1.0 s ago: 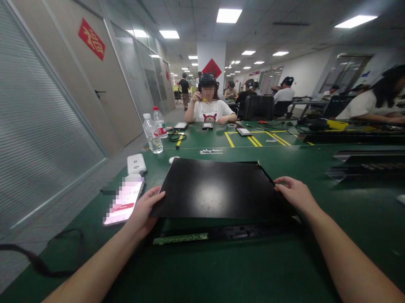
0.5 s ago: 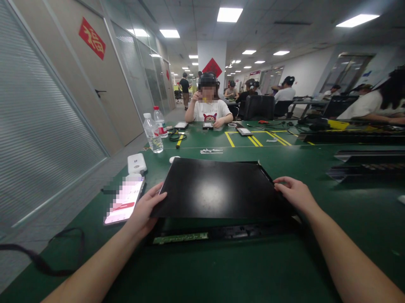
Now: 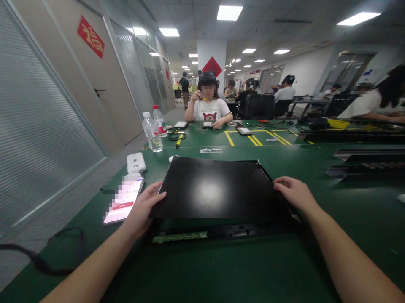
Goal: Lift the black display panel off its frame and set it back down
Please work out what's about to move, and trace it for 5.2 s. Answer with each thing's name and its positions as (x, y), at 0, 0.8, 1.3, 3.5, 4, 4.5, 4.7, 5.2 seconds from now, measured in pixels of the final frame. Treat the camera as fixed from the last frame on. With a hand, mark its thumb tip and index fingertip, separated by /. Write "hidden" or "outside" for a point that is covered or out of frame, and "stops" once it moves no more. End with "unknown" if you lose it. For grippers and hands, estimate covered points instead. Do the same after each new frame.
left hand: (169, 194)/(168, 182) (171, 200)/(167, 192) (171, 201)/(168, 194) unknown

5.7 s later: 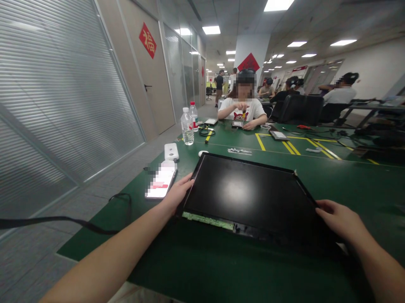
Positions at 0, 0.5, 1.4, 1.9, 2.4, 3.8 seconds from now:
black display panel: (251, 190) (251, 190) (250, 191) (250, 190) (250, 190) (261, 186)
left hand: (196, 181)/(197, 174) (196, 183)/(196, 173) (197, 181)/(194, 173) (198, 181)/(201, 174) (200, 179)/(204, 173) (194, 176)/(200, 165)
right hand: (317, 207)/(315, 206) (317, 206)/(315, 205) (317, 206)/(315, 205) (317, 207)/(314, 205) (317, 207)/(314, 205) (342, 197)/(333, 189)

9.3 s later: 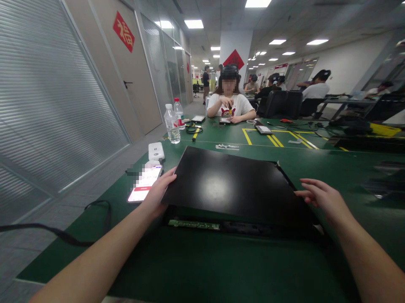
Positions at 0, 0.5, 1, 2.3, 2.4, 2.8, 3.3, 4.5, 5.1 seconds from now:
left hand: (180, 176)/(183, 166) (182, 179)/(187, 169) (184, 179)/(187, 170) (184, 181)/(185, 174) stops
right hand: (300, 184)/(298, 182) (299, 186)/(298, 186) (295, 190)/(296, 192) (296, 191)/(295, 194) stops

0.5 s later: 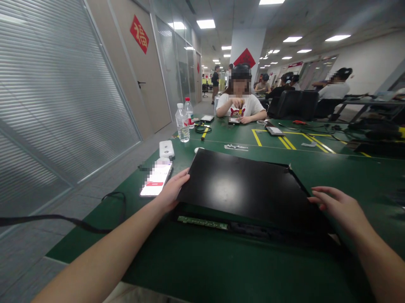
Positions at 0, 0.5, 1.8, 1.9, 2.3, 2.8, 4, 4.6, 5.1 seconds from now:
left hand: (192, 177)/(196, 167) (194, 177)/(197, 168) (194, 178)/(194, 172) (193, 179)/(194, 172) (194, 179)/(194, 172) (193, 179)/(194, 173) (194, 178)/(194, 172) (196, 180)/(194, 173) (196, 187)/(194, 180)
right hand: (313, 191)/(312, 191) (309, 194)/(309, 197) stops

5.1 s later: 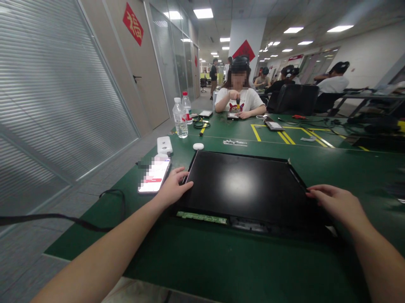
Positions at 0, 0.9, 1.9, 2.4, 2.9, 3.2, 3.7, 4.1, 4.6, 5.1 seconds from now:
left hand: (194, 182)/(193, 176) (194, 185)/(193, 179) (196, 193)/(197, 179) (194, 210)/(205, 193) (192, 210)/(205, 194) (193, 210)/(205, 198) (193, 209)/(205, 198) (187, 184)/(195, 176) (184, 185)/(198, 180) (182, 185)/(194, 183)

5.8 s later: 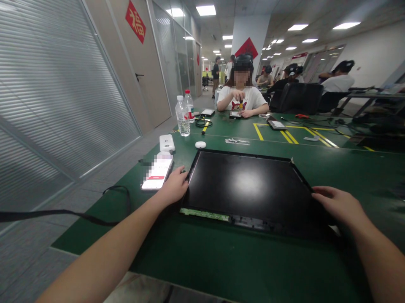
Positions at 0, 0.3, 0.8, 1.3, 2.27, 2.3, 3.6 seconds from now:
black display frame with green circuit board: (246, 221) (249, 220) (255, 219) (255, 220) (252, 221) stops
left hand: (187, 181)/(190, 175) (189, 177)/(195, 172) (195, 179)/(194, 165) (195, 173)/(194, 165) (196, 180)/(202, 168) (196, 180)/(203, 168) (204, 178)/(203, 169)

